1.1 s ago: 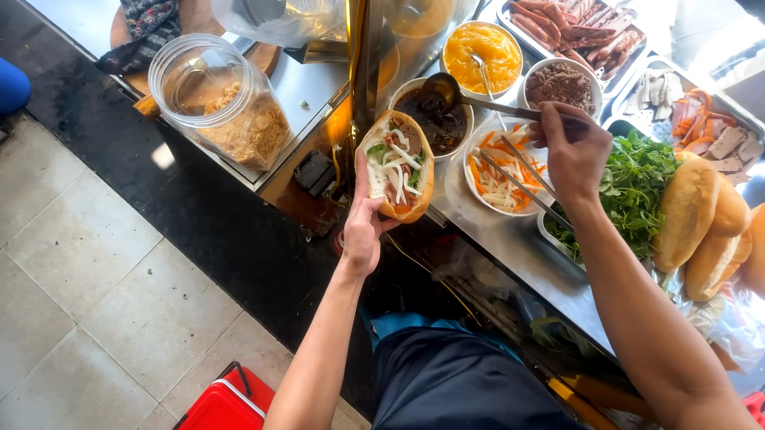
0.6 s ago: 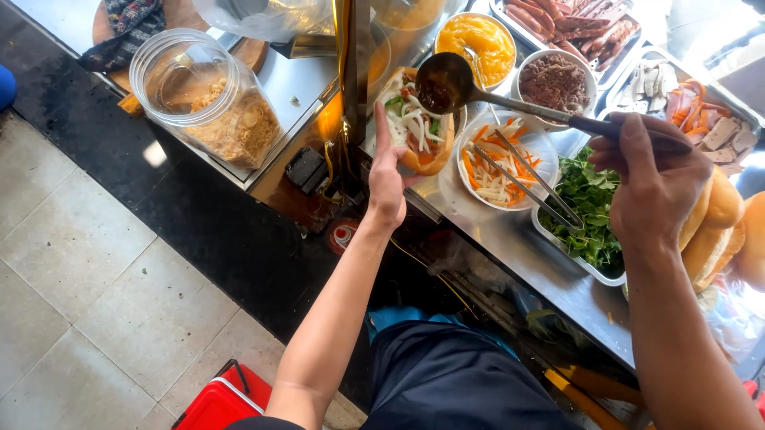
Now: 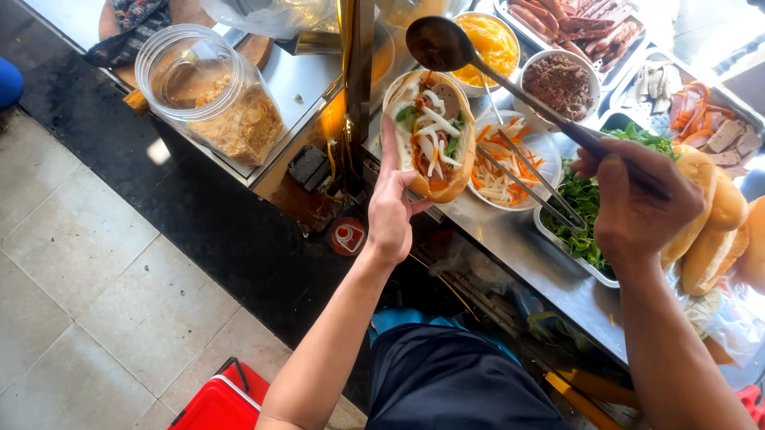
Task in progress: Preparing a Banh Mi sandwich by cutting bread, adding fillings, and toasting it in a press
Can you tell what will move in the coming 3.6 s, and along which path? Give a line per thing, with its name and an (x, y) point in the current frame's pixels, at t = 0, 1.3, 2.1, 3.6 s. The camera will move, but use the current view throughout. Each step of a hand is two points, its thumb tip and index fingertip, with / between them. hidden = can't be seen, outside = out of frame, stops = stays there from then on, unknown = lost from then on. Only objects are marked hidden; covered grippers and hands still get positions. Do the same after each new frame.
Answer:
filled banh mi sandwich: (430, 134) (637, 236) outside outside
dark sauce ladle: (526, 99) (514, 162) hidden hidden
left hand: (409, 175)/(384, 114) (576, 236)/(570, 186) outside outside
right hand: (609, 153)/(604, 143) (661, 273)/(666, 239) outside outside

